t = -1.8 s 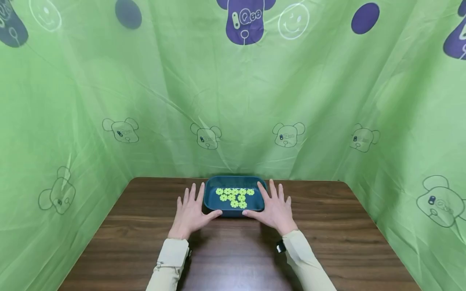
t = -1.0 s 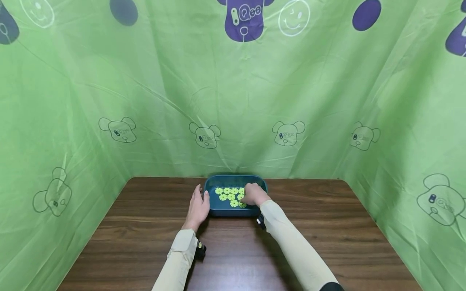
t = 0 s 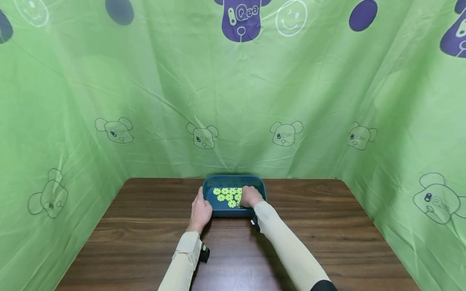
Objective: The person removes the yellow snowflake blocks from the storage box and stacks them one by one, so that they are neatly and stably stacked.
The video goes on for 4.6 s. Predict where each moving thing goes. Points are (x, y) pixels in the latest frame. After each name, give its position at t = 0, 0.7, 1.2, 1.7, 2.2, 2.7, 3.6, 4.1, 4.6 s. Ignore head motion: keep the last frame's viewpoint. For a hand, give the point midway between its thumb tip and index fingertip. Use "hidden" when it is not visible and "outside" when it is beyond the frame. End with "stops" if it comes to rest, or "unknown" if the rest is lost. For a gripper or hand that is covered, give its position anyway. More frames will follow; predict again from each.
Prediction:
yellow snowflake block: (240, 204) (248, 189) (287, 188) (289, 203) stops
right hand: (239, 206) (246, 190) (286, 188) (289, 203) (287, 205) (287, 206) (279, 192) (247, 182) (231, 204)

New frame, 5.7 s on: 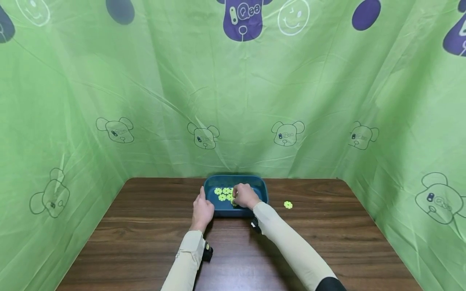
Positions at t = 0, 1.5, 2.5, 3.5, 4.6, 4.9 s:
yellow snowflake block: (234, 201) (289, 200) (288, 203) (288, 203) hidden hidden
right hand: (232, 201) (289, 198) (287, 205) (287, 206) (256, 177) (242, 182)

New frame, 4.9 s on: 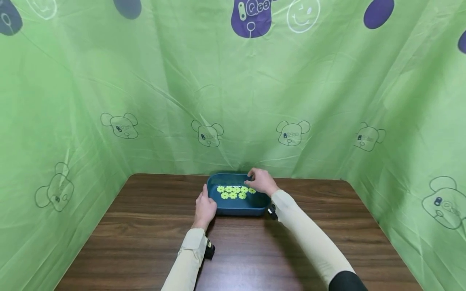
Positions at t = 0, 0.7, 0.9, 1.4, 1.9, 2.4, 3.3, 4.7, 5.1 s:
yellow snowflake block: (242, 196) (241, 195) (241, 196) (241, 197) (241, 197) (252, 181) (293, 197) (290, 203) (290, 203)
right hand: (246, 181) (239, 197) (239, 198) (241, 199) (240, 198) (250, 180) (292, 194) (288, 206) (288, 206)

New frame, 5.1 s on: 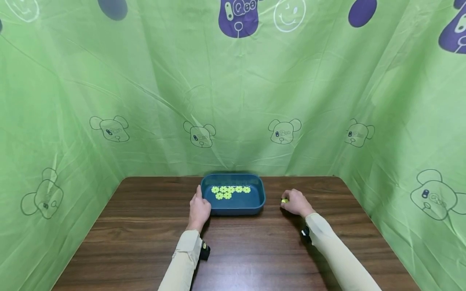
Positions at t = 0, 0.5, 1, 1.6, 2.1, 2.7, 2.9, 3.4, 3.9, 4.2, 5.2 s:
yellow snowflake block: (228, 196) (228, 196) (228, 196) (228, 196) (227, 196) (226, 196) (227, 196) (230, 194) (244, 181) (267, 176) (286, 200)
right hand: (282, 204) (282, 204) (278, 194) (237, 184) (225, 196) (225, 198) (225, 198) (226, 197) (243, 182) (267, 176) (287, 199)

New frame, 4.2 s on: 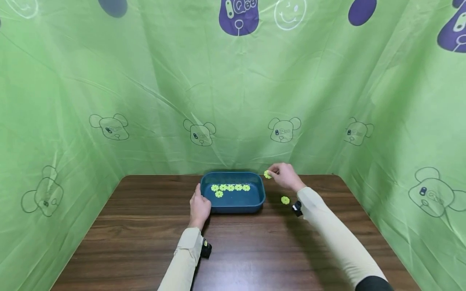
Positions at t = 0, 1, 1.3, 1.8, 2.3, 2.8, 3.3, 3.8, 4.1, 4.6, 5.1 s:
yellow snowflake block: (267, 174) (285, 198) stops
right hand: (267, 174) (286, 197) (287, 198) (286, 199) (286, 199) (286, 200) (285, 198) (264, 178) (237, 178) (217, 194) (215, 197)

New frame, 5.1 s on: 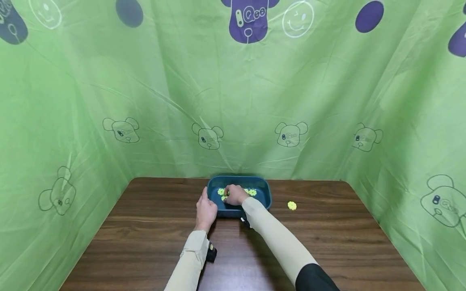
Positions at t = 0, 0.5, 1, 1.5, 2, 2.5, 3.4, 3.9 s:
yellow snowflake block: (224, 198) (225, 199) (231, 200) (261, 184) (291, 193) (292, 204) stops
right hand: (222, 200) (224, 202) (230, 199) (260, 181) (291, 191) (294, 202) stops

